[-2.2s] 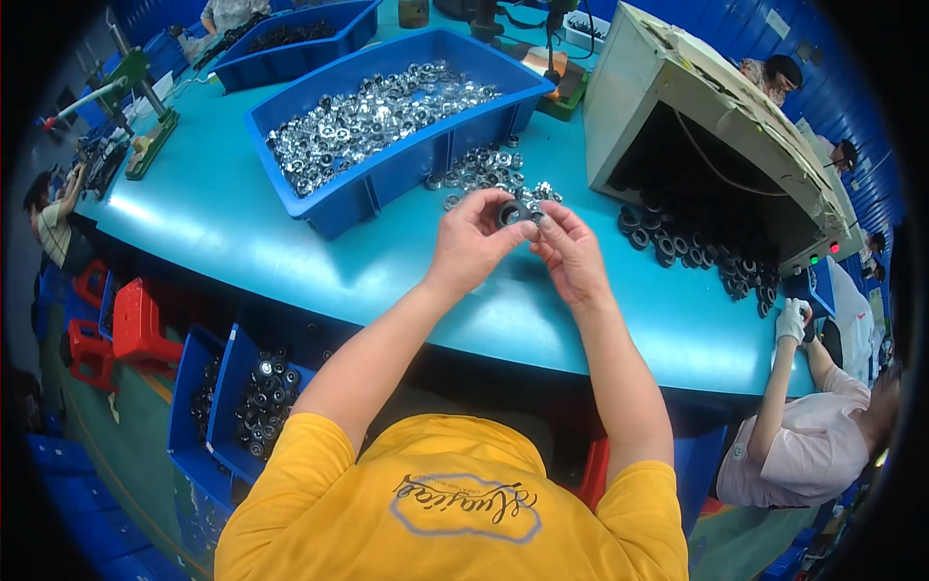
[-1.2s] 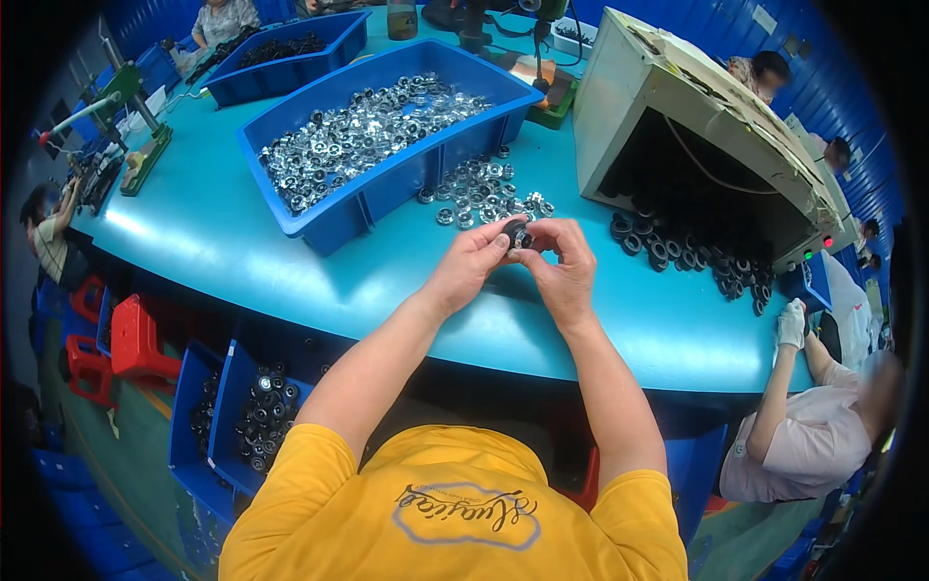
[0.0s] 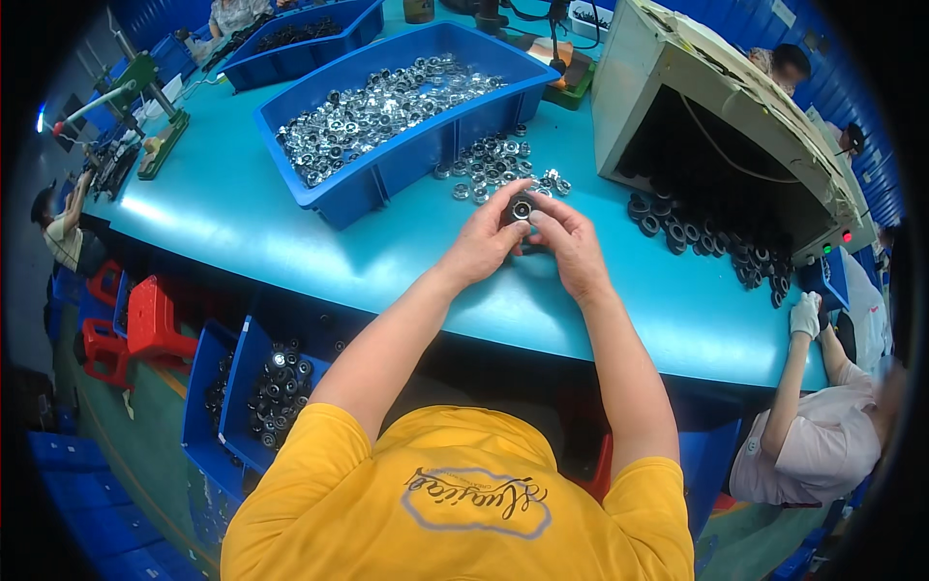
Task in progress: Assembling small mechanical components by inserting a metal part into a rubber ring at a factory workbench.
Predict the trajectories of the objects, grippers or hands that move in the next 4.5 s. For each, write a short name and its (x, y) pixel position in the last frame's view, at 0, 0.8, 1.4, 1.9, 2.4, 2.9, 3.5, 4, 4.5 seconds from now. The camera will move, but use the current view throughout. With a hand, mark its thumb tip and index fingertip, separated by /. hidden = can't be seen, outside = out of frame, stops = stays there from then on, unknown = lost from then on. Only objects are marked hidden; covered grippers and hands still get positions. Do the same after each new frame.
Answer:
black rubber ring: (520, 211) (530, 222) (524, 210) (524, 215) (519, 216) (521, 218) (515, 218) (530, 215) (284, 362)
left hand: (534, 226)/(533, 185) (538, 243)/(544, 203) (539, 231)/(538, 193) (529, 237)/(533, 201) (526, 235)/(532, 200) (529, 238)/(533, 202) (533, 235)/(535, 203) (542, 235)/(540, 198) (287, 374)/(275, 340)
right hand: (532, 217)/(526, 198) (533, 219)/(533, 211) (546, 209)/(533, 203) (530, 220)/(527, 208) (531, 216)/(525, 209) (530, 219)/(523, 211) (527, 218)/(522, 207) (553, 206)/(540, 206) (644, 223)/(658, 210)

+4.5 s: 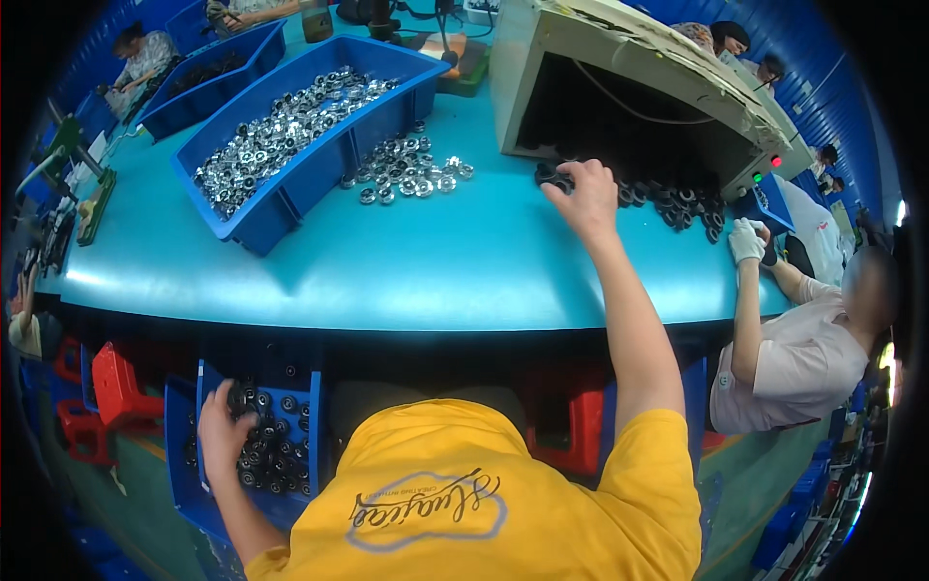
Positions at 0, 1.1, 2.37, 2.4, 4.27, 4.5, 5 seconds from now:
black rubber ring: (560, 182) (411, 200) (403, 202) (403, 202) (400, 188) stops
shiny metal hub: hidden hidden (458, 163) (458, 163) (408, 192) stops
left hand: (245, 409)/(226, 379) (388, 186)/(423, 175) (427, 213)/(405, 186) (427, 213)/(406, 186) (393, 187)/(410, 173) stops
right hand: (548, 186)/(560, 171) (454, 177)/(449, 158) (451, 169)/(453, 154) (450, 170)/(453, 155) (416, 204)/(412, 182) (409, 206)/(405, 180) (413, 198)/(410, 187)

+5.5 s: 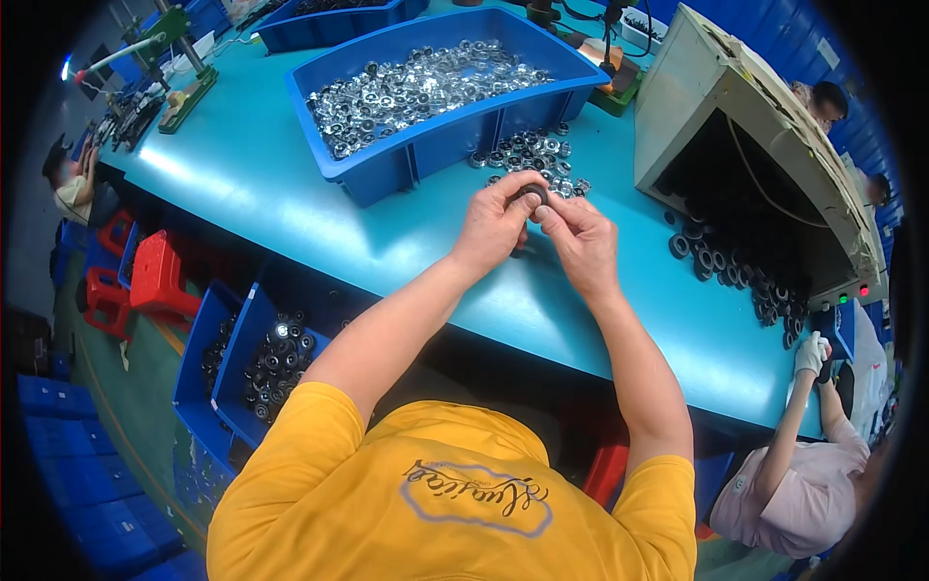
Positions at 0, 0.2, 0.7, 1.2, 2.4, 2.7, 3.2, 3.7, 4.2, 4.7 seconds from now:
black rubber ring: (533, 199) (540, 196) (544, 197) (546, 199) (547, 200) (546, 197) (547, 200) (485, 207) (331, 340) (525, 378)
shiny metal hub: (541, 203) (540, 203) (547, 200) (548, 199) (546, 206) (548, 200) (547, 198) (490, 208) (508, 291) (525, 378)
left hand: (538, 196)/(547, 184) (537, 189)/(551, 184) (548, 218)/(555, 173) (554, 223)/(561, 181) (538, 191)/(550, 195) (544, 201)/(552, 182) (554, 222)/(556, 183) (492, 235)/(494, 189) (334, 360)/(335, 321) (521, 406)/(542, 360)
right hand: (543, 212)/(542, 195) (549, 206)/(546, 189) (553, 200)/(549, 191) (562, 198)/(556, 187) (557, 204)/(557, 193) (561, 201)/(557, 199) (566, 198)/(552, 194) (632, 183)/(624, 174) (683, 257)/(679, 248) (550, 379)/(542, 348)

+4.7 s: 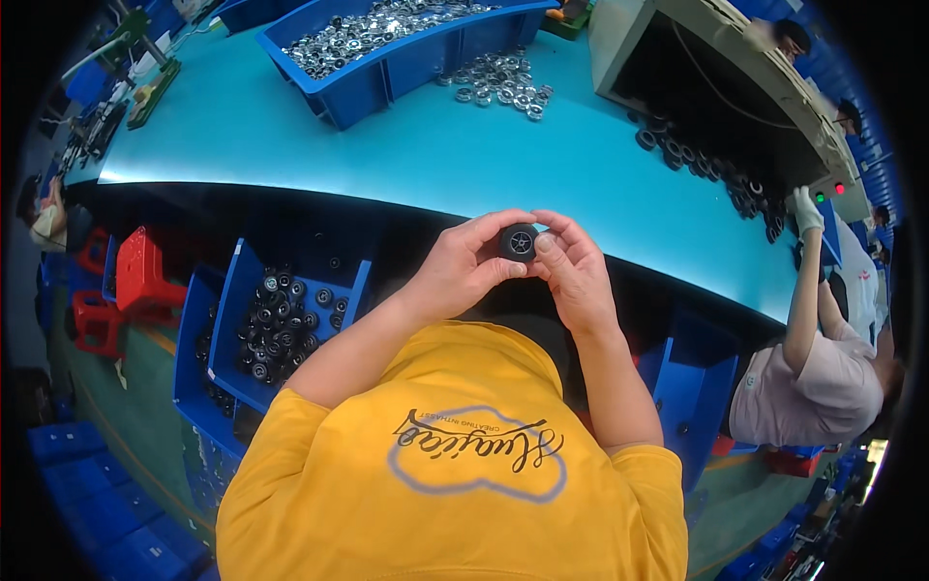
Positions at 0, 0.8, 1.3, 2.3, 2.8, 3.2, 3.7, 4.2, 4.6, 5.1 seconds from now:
black rubber ring: hidden (673, 147) (623, 131) (553, 104) (543, 86) (534, 96) (533, 92) (535, 92) (535, 88) (541, 102)
left hand: (522, 270)/(533, 219) (306, 299)/(301, 268) (601, 139)/(610, 116) (569, 129)/(565, 94) (536, 80)/(560, 90) (516, 75)/(557, 96) (515, 74)/(546, 81) (516, 76)/(545, 80) (516, 75)/(537, 74) (544, 99)/(556, 93)
right hand: (545, 237)/(531, 218) (665, 155)/(685, 144) (617, 152)/(645, 110) (542, 126)/(546, 101) (556, 101)/(562, 86) (563, 95)/(568, 84) (563, 94)/(569, 83) (565, 91)/(572, 81) (560, 97)/(565, 84) (553, 100)/(556, 84)

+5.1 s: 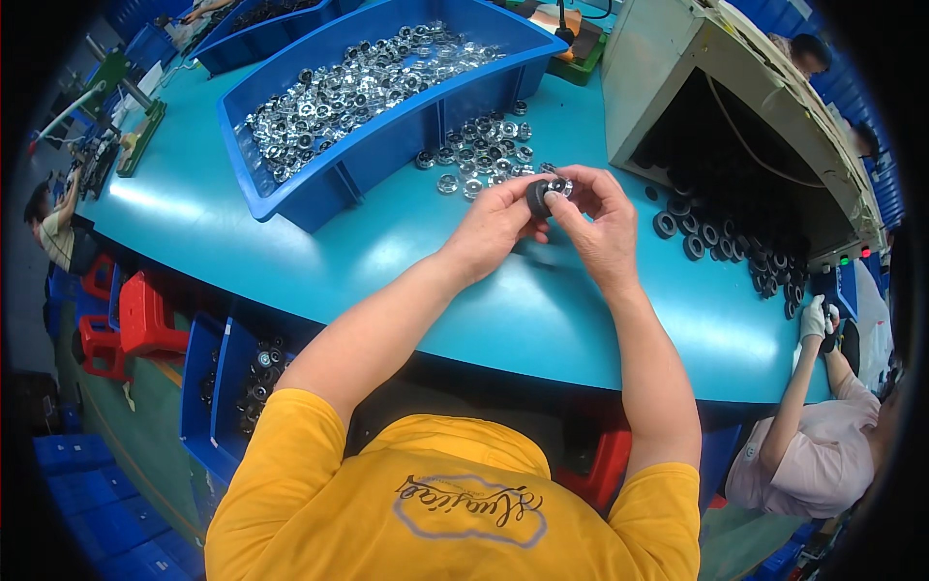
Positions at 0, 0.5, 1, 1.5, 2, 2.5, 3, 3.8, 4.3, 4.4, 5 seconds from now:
black rubber ring: (540, 199) (543, 183) (542, 184) (541, 187) (545, 186) (534, 188) (523, 185) (525, 187) (526, 191) (524, 190) (534, 188)
shiny metal hub: (560, 187) (603, 166) (592, 171) (553, 189) (553, 182) (538, 186) (523, 190) (525, 187) hidden hidden hidden
left hand: (543, 198)/(559, 182) (526, 181)/(556, 161) (525, 182)/(552, 162) (536, 181)/(551, 166) (527, 173)/(552, 166) (539, 185)/(553, 171) (531, 188)/(536, 172) (538, 190)/(542, 169) (530, 180)/(539, 173) (528, 181)/(537, 176) (536, 195)/(548, 169)
right hand: (554, 200)/(560, 175) (599, 173)/(593, 154) (589, 182)/(591, 157) (552, 204)/(562, 174) (553, 202)/(564, 177) (538, 214)/(546, 181) (530, 214)/(531, 179) (542, 202)/(538, 183) (535, 204)/(534, 187) (534, 203)/(532, 189) (543, 193)/(540, 181)

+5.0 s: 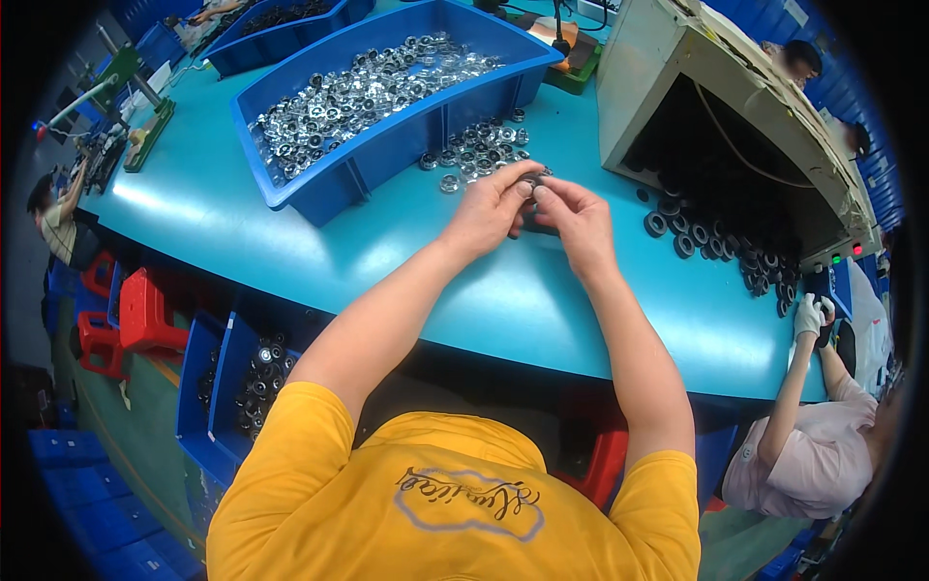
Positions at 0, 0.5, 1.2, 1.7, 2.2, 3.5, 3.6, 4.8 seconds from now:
black rubber ring: (530, 187) (535, 194) (547, 196) (538, 191) (543, 192) (540, 192) (539, 192) (496, 334)
shiny metal hub: hidden hidden hidden (540, 191) (543, 192) (541, 192) (541, 192) (499, 336)
left hand: (531, 194)/(543, 171) (543, 209)/(549, 170) (542, 208)/(551, 176) (544, 209)/(550, 173) (552, 209)/(551, 176) (543, 213)/(551, 174) (543, 212)/(550, 174) (492, 356)/(509, 298)
right hand: (538, 192)/(535, 182) (541, 192)/(541, 181) (549, 196)/(547, 192) (554, 195)/(548, 181) (561, 183)/(550, 168) (544, 191)/(539, 183) (545, 188)/(539, 181) (506, 335)/(507, 287)

